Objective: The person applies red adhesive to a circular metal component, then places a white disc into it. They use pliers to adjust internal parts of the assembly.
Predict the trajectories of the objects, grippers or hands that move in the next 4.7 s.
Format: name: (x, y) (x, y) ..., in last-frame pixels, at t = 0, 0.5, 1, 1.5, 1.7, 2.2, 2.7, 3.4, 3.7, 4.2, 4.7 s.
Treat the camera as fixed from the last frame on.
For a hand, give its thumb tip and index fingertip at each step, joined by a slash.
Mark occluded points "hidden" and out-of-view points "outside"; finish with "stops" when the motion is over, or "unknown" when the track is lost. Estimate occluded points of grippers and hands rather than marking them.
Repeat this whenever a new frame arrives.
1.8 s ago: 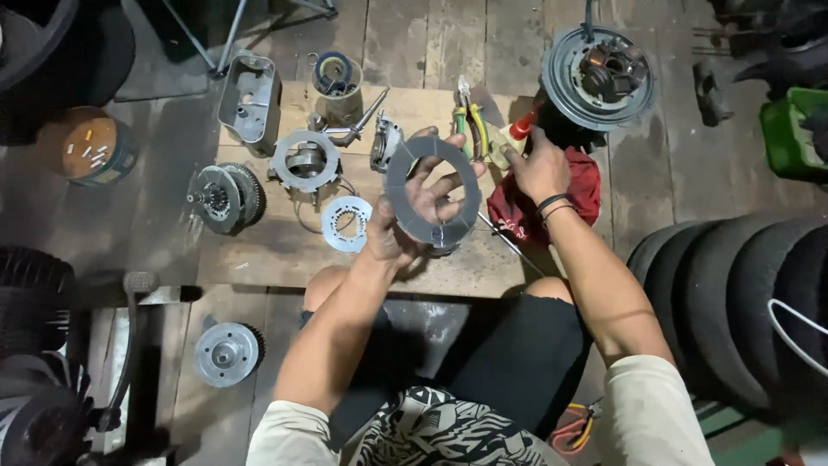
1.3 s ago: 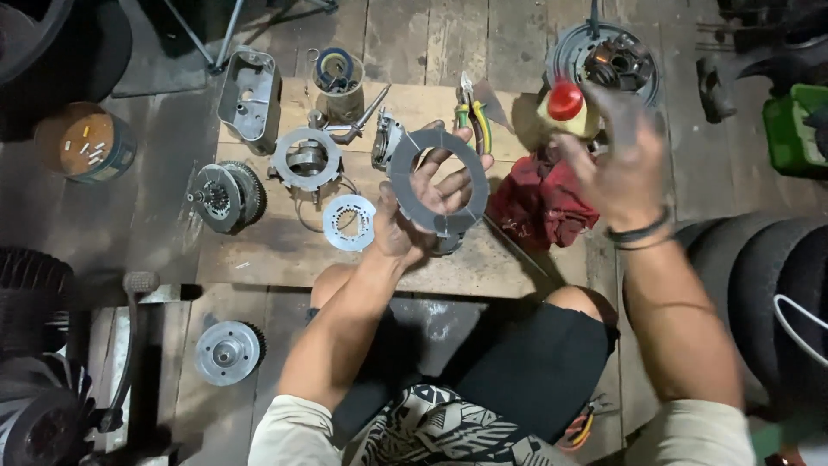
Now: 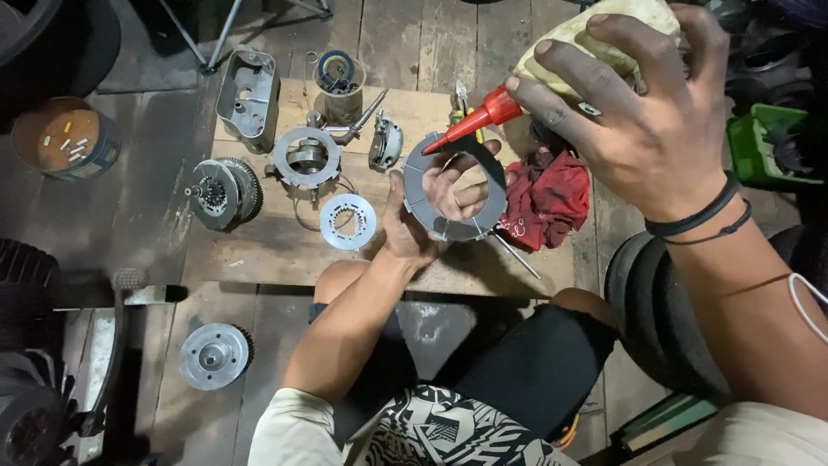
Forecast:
dark ring-shaped clutch friction plate: (454, 188) (455, 187) (452, 179) (451, 173) (451, 171) (452, 174) (457, 174) (452, 200) stops
yellowish squeeze bottle with red nozzle: (576, 60) (573, 54) (568, 50) (563, 51) (561, 48) (559, 49) (567, 65) (544, 120) (546, 118) (537, 116) (537, 117)
left hand: (394, 175)/(453, 155) (394, 175)/(454, 156) (391, 161)/(450, 165) (396, 155)/(449, 157) (396, 154)/(451, 152) (395, 156)/(456, 153) (410, 153)/(469, 143) (414, 182)/(464, 174) stops
right hand: (546, 71)/(520, 74) (542, 72)/(516, 72) (538, 60)/(516, 66) (522, 61)/(515, 65) (513, 73)/(511, 64) (521, 61)/(515, 72) (557, 78)/(520, 80) (530, 141)/(501, 129) (529, 135)/(505, 134) (521, 138)/(491, 132) (529, 136)/(497, 134)

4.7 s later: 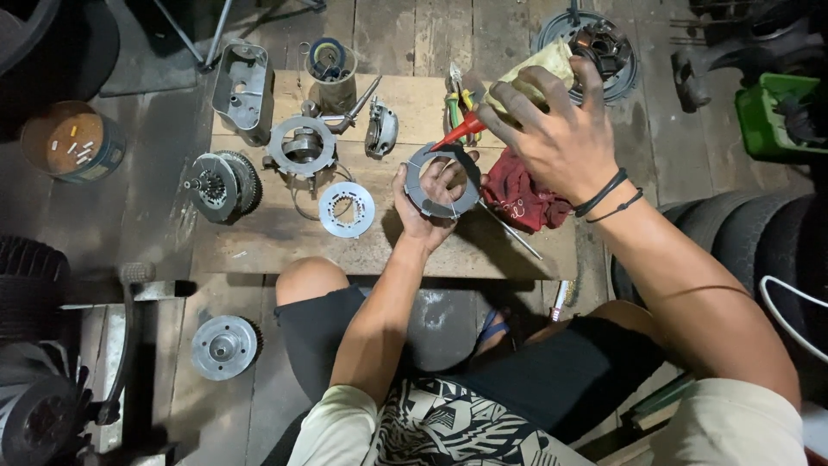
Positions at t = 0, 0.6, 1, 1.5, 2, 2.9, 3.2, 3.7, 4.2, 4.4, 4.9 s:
dark ring-shaped clutch friction plate: (442, 180) (447, 181) (446, 181) (444, 180) (440, 179) (436, 175) (435, 175) (440, 178) (443, 181) (442, 179) (427, 171)
yellowish squeeze bottle with red nozzle: (523, 84) (510, 77) (502, 72) (503, 71) (535, 80) (554, 133) (537, 141) (506, 131) (503, 98) (514, 88) (508, 122)
left hand: (403, 164)/(453, 154) (406, 165)/(450, 149) (406, 163)/(459, 147) (402, 164)/(447, 149) (400, 163)/(449, 156) (396, 161)/(447, 146) (396, 161)/(448, 147) (400, 165)/(448, 156) (402, 164)/(449, 148) (400, 165)/(451, 152) (383, 160)/(439, 139)
right hand: (518, 106)/(484, 105) (482, 117)/(464, 107) (477, 110)/(456, 104) (469, 104)/(457, 99) (516, 104)/(485, 97) (534, 159)/(510, 150) (515, 169)/(493, 165) (485, 154)/(462, 155) (495, 122)/(463, 122) (501, 103)/(478, 105) (507, 125)/(521, 84)

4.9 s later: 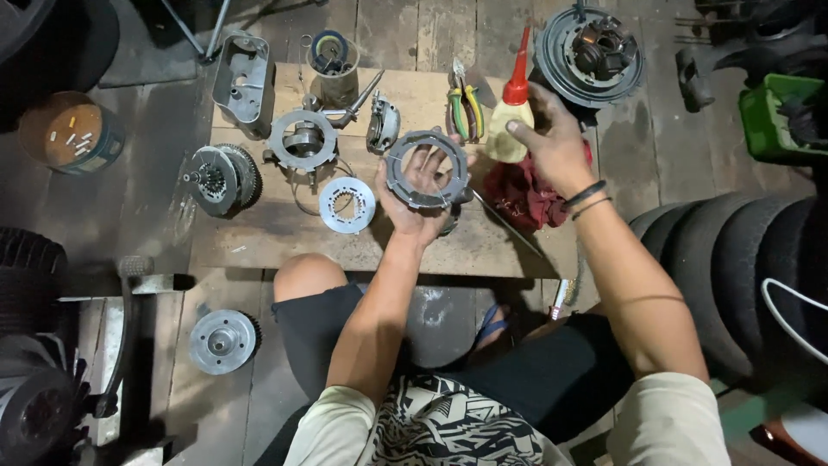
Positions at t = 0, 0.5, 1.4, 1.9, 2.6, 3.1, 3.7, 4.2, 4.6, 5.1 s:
left hand: (383, 158)/(440, 137) (374, 161)/(429, 136) (382, 167)/(436, 152) (381, 160)/(434, 136) (381, 162)/(431, 140) (385, 161)/(433, 140) (384, 160)/(429, 143) (386, 160)/(429, 147) stops
right hand: (509, 125)/(524, 83) (503, 132)/(524, 106) (442, 198)/(462, 139) (403, 202)/(421, 143) (405, 221)/(401, 167) (403, 214)/(401, 164) (408, 230)/(400, 179) (413, 244)/(407, 191) (412, 246)/(405, 189) (427, 262)/(419, 203)

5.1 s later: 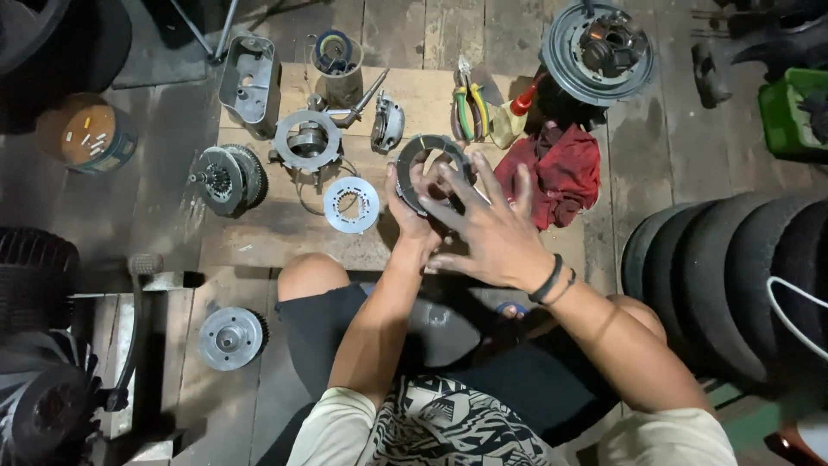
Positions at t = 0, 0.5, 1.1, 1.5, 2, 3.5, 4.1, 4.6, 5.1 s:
dark ring-shaped clutch friction plate: (433, 175) (432, 173) (429, 178) (429, 176) (428, 177) (440, 179) (445, 181) (452, 183) (455, 184)
left hand: (388, 162)/(427, 148) (388, 167)/(419, 153) (380, 167)/(417, 154) (379, 165)/(415, 156) (382, 165)/(421, 154) (398, 170)/(425, 167) (403, 170)/(434, 163) (405, 168)/(466, 156) (409, 169)/(454, 157)
right hand: (429, 263)/(421, 204) (437, 261)/(436, 194) (450, 252)/(453, 193) (450, 268)/(445, 208) (459, 233)/(466, 174) (449, 222)/(467, 160) (449, 208)/(469, 150) (444, 205)/(464, 144) (432, 210)/(446, 147)

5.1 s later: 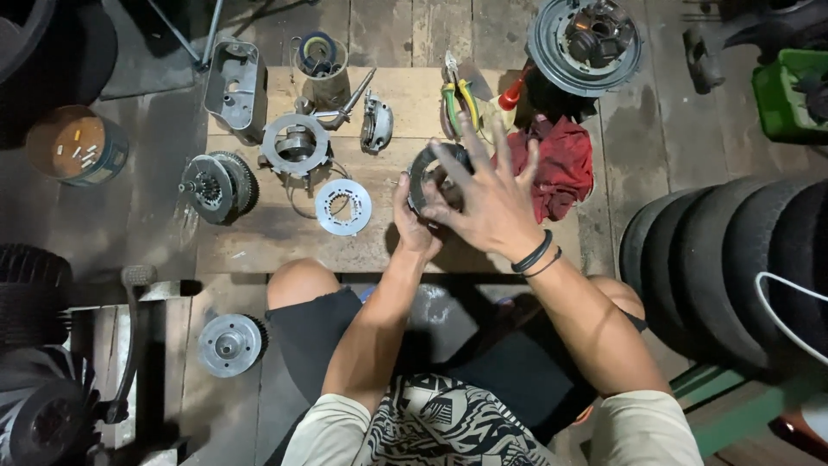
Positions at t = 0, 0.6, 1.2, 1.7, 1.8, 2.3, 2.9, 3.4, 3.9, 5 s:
dark ring-shaped clutch friction plate: (444, 183) (441, 181) (438, 177) (444, 180) (444, 180) (442, 180) (421, 176) (433, 179) (423, 175) (412, 173)
left hand: (396, 169)/(441, 155) (390, 179)/(434, 163) (396, 177)/(439, 160) (390, 171)/(439, 152) (395, 167)/(445, 151) (392, 162)/(437, 155) (375, 164)/(411, 164) (379, 168)/(431, 149) (370, 167)/(422, 152) (373, 175)/(395, 158)
right hand: (421, 210)/(432, 146) (417, 212)/(428, 146) (434, 204)/(457, 139) (415, 210)/(428, 145) (418, 204)/(430, 139) (414, 218)/(423, 153) (431, 274)/(424, 220) (444, 221)/(459, 161) (441, 225)/(455, 167) (435, 262)/(431, 202)

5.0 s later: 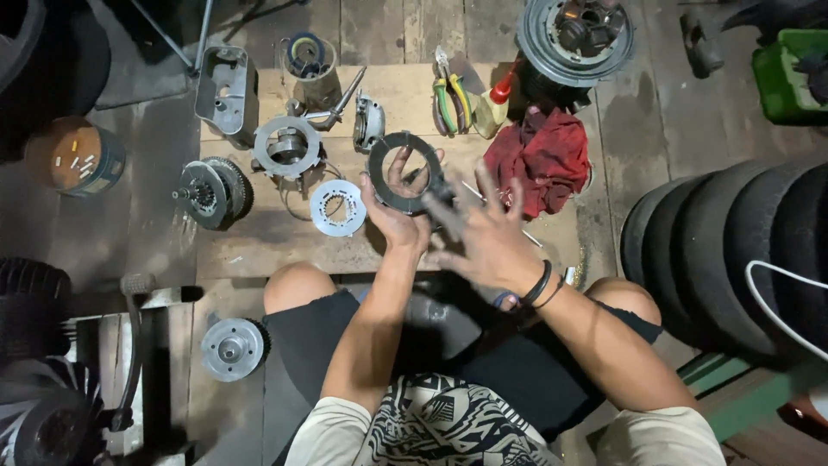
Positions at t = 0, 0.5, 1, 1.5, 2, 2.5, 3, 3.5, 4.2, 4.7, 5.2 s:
dark ring-shaped clutch friction plate: (404, 172) (395, 172) (383, 171) (385, 178) (404, 173) (413, 173) (483, 136) (556, 142) (497, 144) (462, 157) (494, 139)
red rag: (538, 160) (526, 164) (524, 167) (513, 163) (513, 163) (513, 163) (513, 163) (527, 163) (548, 191) stops
left hand: (365, 176)/(386, 157) (346, 172)/(376, 156) (341, 170)/(364, 159) (340, 174)/(379, 155) (368, 174)/(377, 150) (367, 173)/(384, 142) (424, 177)/(392, 152) (506, 196)/(505, 202) (416, 197)/(394, 192) (420, 196)/(403, 180) (407, 190)/(397, 179)
right hand: (430, 261)/(424, 200) (549, 162)/(576, 165) (572, 159)/(576, 148) (476, 163)/(482, 138) (410, 220)/(411, 198) (421, 218)/(423, 200) (481, 187)/(482, 169) (547, 176)/(556, 163) (496, 186)/(499, 169) (477, 204)/(476, 182) (538, 150)/(525, 141)

